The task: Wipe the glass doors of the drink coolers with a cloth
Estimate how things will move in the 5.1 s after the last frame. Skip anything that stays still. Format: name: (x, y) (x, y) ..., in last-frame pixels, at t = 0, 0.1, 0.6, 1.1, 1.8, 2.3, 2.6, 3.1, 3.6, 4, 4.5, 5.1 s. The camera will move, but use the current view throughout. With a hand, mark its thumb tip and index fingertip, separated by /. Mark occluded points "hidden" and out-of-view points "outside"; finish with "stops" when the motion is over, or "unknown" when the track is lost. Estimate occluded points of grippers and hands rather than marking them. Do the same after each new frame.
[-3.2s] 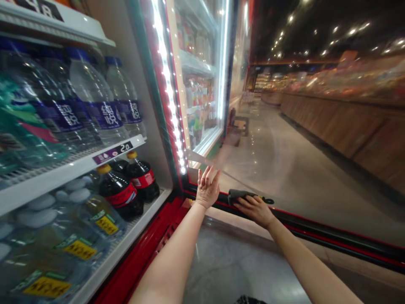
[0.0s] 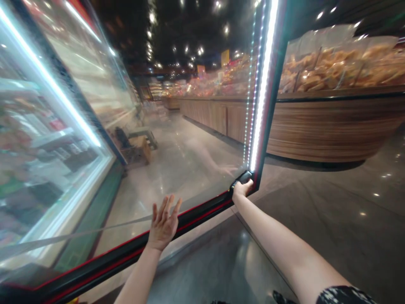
dark gray cleaning cloth: hidden (237, 179) (202, 204) (246, 157) (252, 177) (199, 213) (176, 227) (115, 246) outside outside outside (135, 263)
left hand: (174, 214)/(182, 202) (174, 215)/(181, 202) (175, 213)/(178, 201) (191, 206)/(199, 194) (192, 205)/(202, 191) (165, 224)/(177, 208) (128, 245)/(140, 224) outside/(45, 283) outside outside outside outside/(109, 273)

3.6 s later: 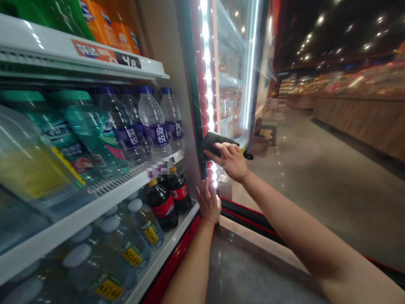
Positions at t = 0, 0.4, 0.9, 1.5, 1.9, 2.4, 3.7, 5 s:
dark gray cleaning cloth: (216, 143) (209, 159) (230, 205) (273, 224) (346, 252) outside hidden hidden
left hand: (213, 197)/(211, 180) (208, 202)/(202, 187) (217, 215)/(220, 199) (246, 224)/(260, 214) (304, 244)/(329, 244) (377, 274)/outside unknown
right hand: (217, 159)/(205, 154) (211, 174)/(201, 169) (223, 218)/(221, 216) (272, 238)/(262, 233) (349, 270)/(334, 260) outside unknown

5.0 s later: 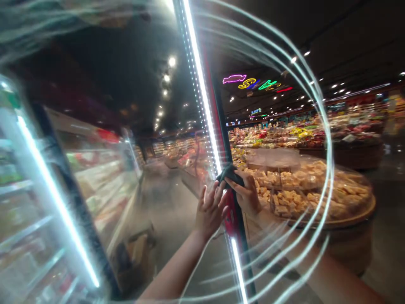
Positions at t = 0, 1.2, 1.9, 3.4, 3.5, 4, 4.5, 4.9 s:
dark gray cleaning cloth: (230, 176) (217, 104) (229, 110) (350, 294) (330, 278) outside outside outside
red-framed glass Coca-Cola cooler door: (114, 160) (114, 160) (25, 196) outside outside (78, 251) outside outside
left hand: (227, 206)/(230, 192) (216, 141)/(218, 121) (229, 126)/(234, 96) outside/(333, 254) outside/(337, 256) outside outside outside
right hand: (236, 186)/(224, 180) (224, 116)/(212, 105) (226, 107)/(218, 100) outside/(335, 277) outside/(333, 277) outside outside outside

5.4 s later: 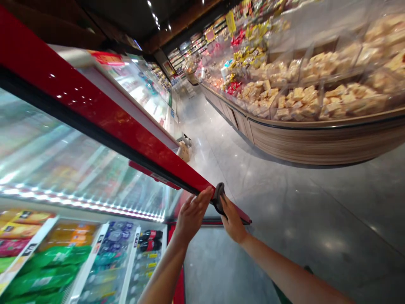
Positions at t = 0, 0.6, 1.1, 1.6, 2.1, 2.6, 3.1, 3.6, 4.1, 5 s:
dark gray cleaning cloth: (218, 198) (134, 160) hidden hidden hidden hidden hidden hidden hidden hidden
red-framed glass Coca-Cola cooler door: (104, 173) outside outside outside outside outside outside outside outside outside
left hand: (200, 208)/(213, 194) (104, 187)/(76, 150) unknown
right hand: (224, 213)/(220, 195) (154, 186)/(128, 168) unknown

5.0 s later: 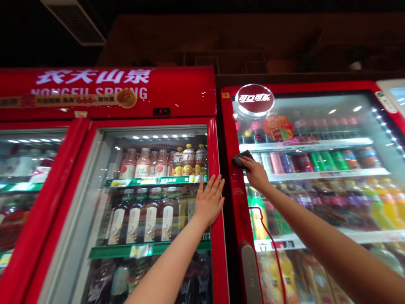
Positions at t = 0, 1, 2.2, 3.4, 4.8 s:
dark gray cleaning cloth: (242, 160) (194, 148) (198, 136) (183, 139) (159, 143)
left hand: (224, 198)/(226, 180) (175, 189)/(176, 173) (177, 191)/(176, 174) (133, 192)/(134, 176) (134, 194)/(134, 177)
right hand: (249, 168)/(238, 156) (193, 158)/(192, 147) (194, 145)/(193, 134) (177, 146)/(179, 133) (153, 151)/(153, 139)

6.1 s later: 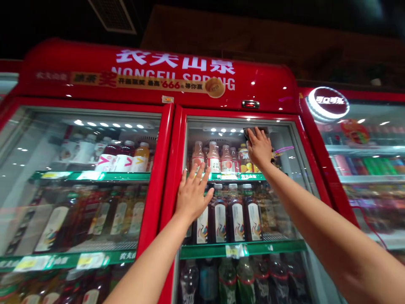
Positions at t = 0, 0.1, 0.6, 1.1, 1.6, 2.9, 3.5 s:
dark gray cleaning cloth: (256, 134) (246, 131) (245, 146) (218, 140) (226, 130) (205, 138) (190, 147)
left hand: (211, 188)/(211, 168) (211, 188)/(211, 168) (212, 189)/(211, 168) (212, 190)/(211, 169) (212, 192)/(210, 171) (186, 202)/(181, 178) (186, 203)/(180, 178)
right hand: (248, 142)/(247, 130) (239, 138)/(238, 126) (240, 157)/(235, 145) (216, 152)/(210, 140) (218, 138)/(215, 126) (202, 148)/(196, 138) (188, 157)/(179, 148)

